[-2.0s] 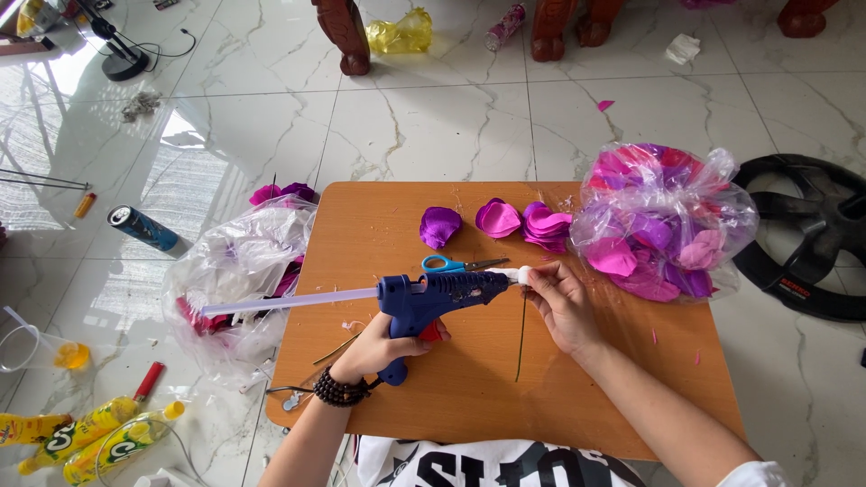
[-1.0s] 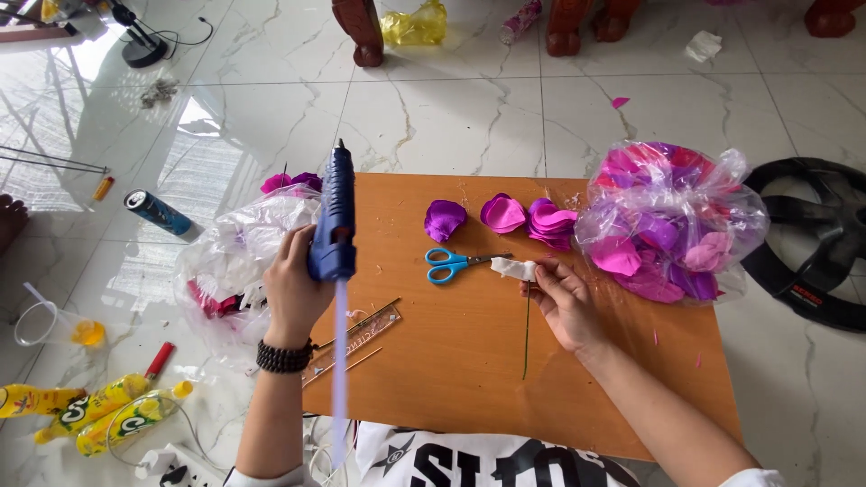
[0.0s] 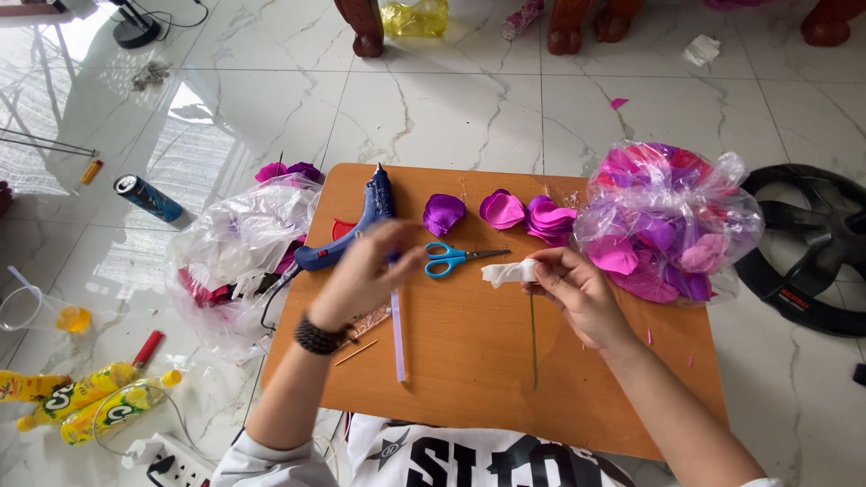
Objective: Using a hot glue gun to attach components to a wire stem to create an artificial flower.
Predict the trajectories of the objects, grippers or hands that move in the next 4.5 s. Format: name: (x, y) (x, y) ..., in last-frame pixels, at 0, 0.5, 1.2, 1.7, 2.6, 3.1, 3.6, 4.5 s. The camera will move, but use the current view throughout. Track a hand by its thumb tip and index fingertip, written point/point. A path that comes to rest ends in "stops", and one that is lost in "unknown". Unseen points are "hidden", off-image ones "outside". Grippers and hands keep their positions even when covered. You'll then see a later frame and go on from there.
wire stem with white tissue bud: (524, 273) (566, 250) (530, 277) (526, 277) (514, 287) stops
left hand: (426, 250)/(427, 225) (386, 309)/(385, 329) (478, 294)/(484, 304) (432, 287)/(427, 247) (499, 281)/(504, 286) (497, 284)/(502, 290) stops
right hand: (541, 268)/(533, 257) (587, 248)/(581, 238) (546, 270)/(537, 259) (542, 272)/(534, 260) (523, 282)/(515, 273) (515, 283)/(511, 276) (512, 281)/(508, 277) (507, 282)/(509, 280)

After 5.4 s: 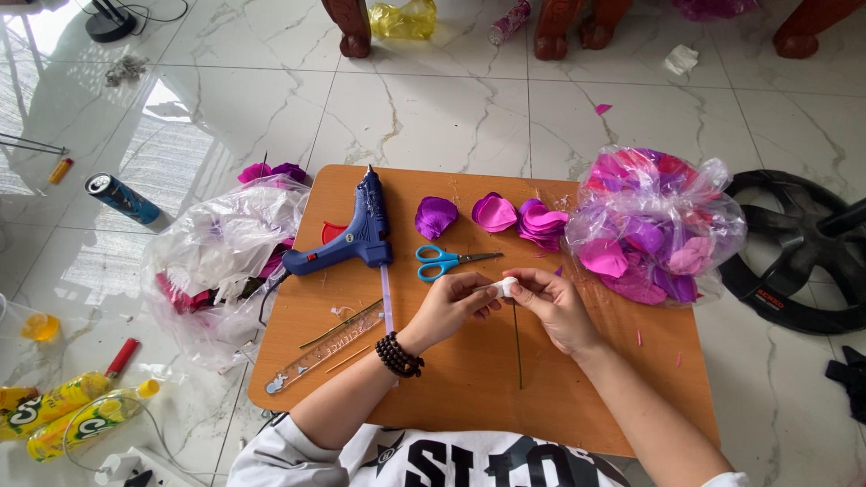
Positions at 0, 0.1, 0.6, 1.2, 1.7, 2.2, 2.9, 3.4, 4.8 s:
left hand: (494, 292)/(500, 293) (494, 291)/(500, 293) (497, 292)/(502, 295) (492, 292)/(497, 295) (492, 296)/(498, 300) (491, 289)/(496, 293) (494, 287)/(497, 288) (498, 295)/(499, 296) (482, 274)/(489, 270)
right hand: (510, 285)/(506, 272) (507, 284)/(506, 271) (507, 287)/(505, 276) (504, 301)/(503, 275) (503, 303)/(503, 283) (503, 301)/(502, 275) (511, 289)/(507, 275) (511, 294)/(509, 283) (520, 286)/(514, 271)

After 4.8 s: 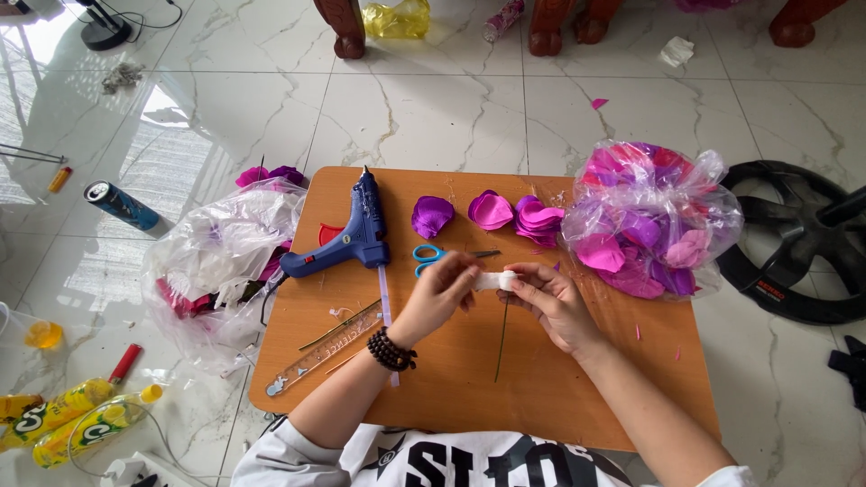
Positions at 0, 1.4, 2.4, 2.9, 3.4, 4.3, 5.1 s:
blue hot glue gun: (360, 233) (402, 262) (415, 272) (404, 263) (414, 269) (406, 265) (418, 281)
wire stem with white tissue bud: (505, 283) (512, 268) stops
left hand: (476, 272)/(483, 267) (419, 290)/(410, 291) (417, 299)/(410, 291) (411, 289)/(402, 290) (419, 295)/(409, 292) (417, 290)/(404, 290) (416, 303)/(399, 305)
right hand: (514, 283)/(509, 268) (523, 269)/(518, 257) (522, 268)/(519, 256) (526, 266)/(522, 256) (519, 270)/(517, 257) (527, 265)/(523, 256) (528, 266)/(525, 255)

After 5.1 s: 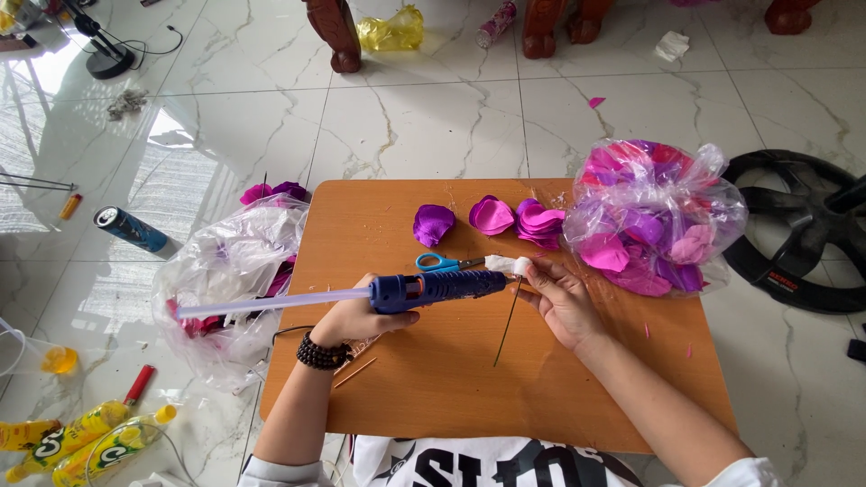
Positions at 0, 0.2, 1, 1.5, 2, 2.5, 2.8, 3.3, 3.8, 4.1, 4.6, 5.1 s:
blue hot glue gun: (421, 291) (418, 279) (424, 291) (391, 242) (390, 230) (384, 231) (380, 229) (375, 227) (370, 224) (369, 231) (368, 253) (358, 252)
wire stem with white tissue bud: (518, 268) (519, 269) (519, 267) (483, 322) (396, 354) (390, 363) (385, 369) (379, 372) (400, 345) (493, 291) (516, 277) (520, 276)
left hand: (420, 314)/(403, 316) (421, 305)/(402, 308) (421, 313)/(398, 316) (397, 256)/(382, 226) (362, 272)/(365, 223) (360, 265)/(360, 224) (358, 259)/(355, 222) (358, 258)/(354, 222) (352, 262)/(348, 221) (350, 268)/(345, 230) (342, 285)/(345, 247) (403, 301)/(410, 265)
right hand: (531, 270)/(528, 260) (528, 272)/(525, 260) (533, 269)/(529, 260) (495, 313)/(476, 299) (408, 346)/(394, 339) (398, 357)/(385, 349) (394, 364)/(380, 355) (385, 367)/(371, 358) (412, 338)/(396, 324) (510, 293)/(496, 281) (530, 276)/(518, 266) (535, 278)/(523, 261)

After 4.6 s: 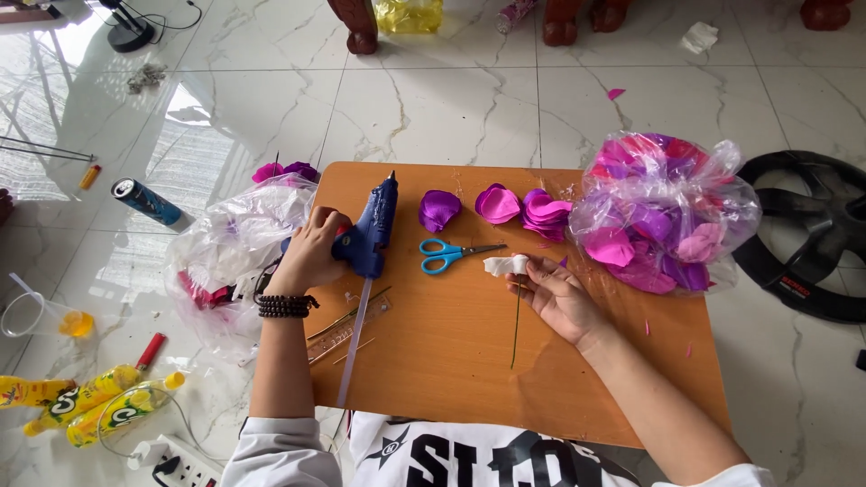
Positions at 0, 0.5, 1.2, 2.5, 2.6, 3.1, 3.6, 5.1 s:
wire stem with white tissue bud: (516, 266) (519, 266) (526, 268) (522, 276) (523, 276) (523, 276) (526, 277) (525, 283)
left hand: (343, 266)/(347, 229) (399, 285)/(408, 249) (506, 265)/(511, 261) (512, 273)/(514, 271) (511, 273)/(514, 271) (512, 273)/(514, 271) (506, 271)/(510, 268) (514, 284)/(517, 283)
right hand: (530, 267)/(518, 256) (534, 268)/(523, 251) (538, 269)/(532, 248) (531, 273)/(526, 262) (530, 274)/(525, 262) (528, 273)/(526, 258) (540, 275)/(528, 256) (530, 285)/(525, 268)

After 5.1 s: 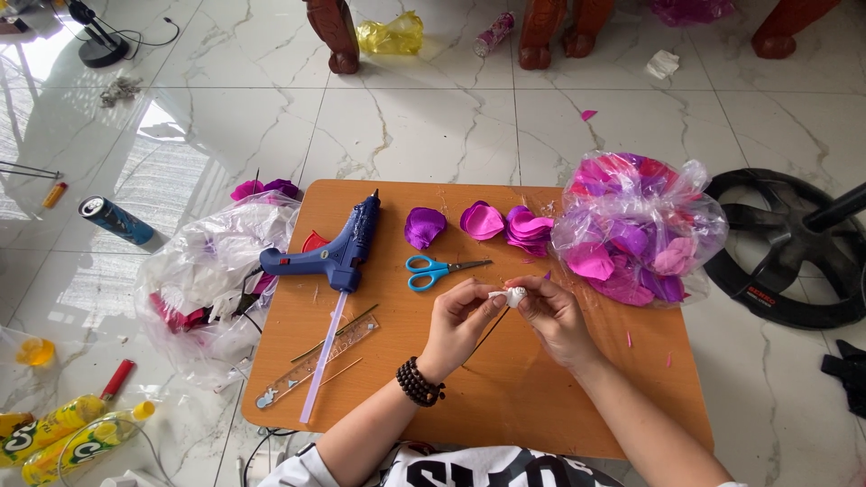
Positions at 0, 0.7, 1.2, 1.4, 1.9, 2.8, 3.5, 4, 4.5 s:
blue hot glue gun: (344, 252) (344, 252) (344, 252) (344, 252) (344, 252) (344, 252) (347, 249) (324, 214) (392, 259)
left hand: (503, 298)/(506, 297) (493, 286)/(498, 291) (492, 286)/(497, 291) (501, 290)/(505, 297) (498, 292)/(501, 304) (501, 294)/(501, 309) (315, 280)/(318, 225) (351, 251)/(347, 231) (403, 298)/(407, 272)
right hand: (517, 299)/(512, 282) (516, 294)/(505, 283) (520, 290)/(508, 278) (522, 292)/(509, 281) (516, 297)/(508, 287) (514, 296)/(504, 289) (517, 285)/(511, 284) stops

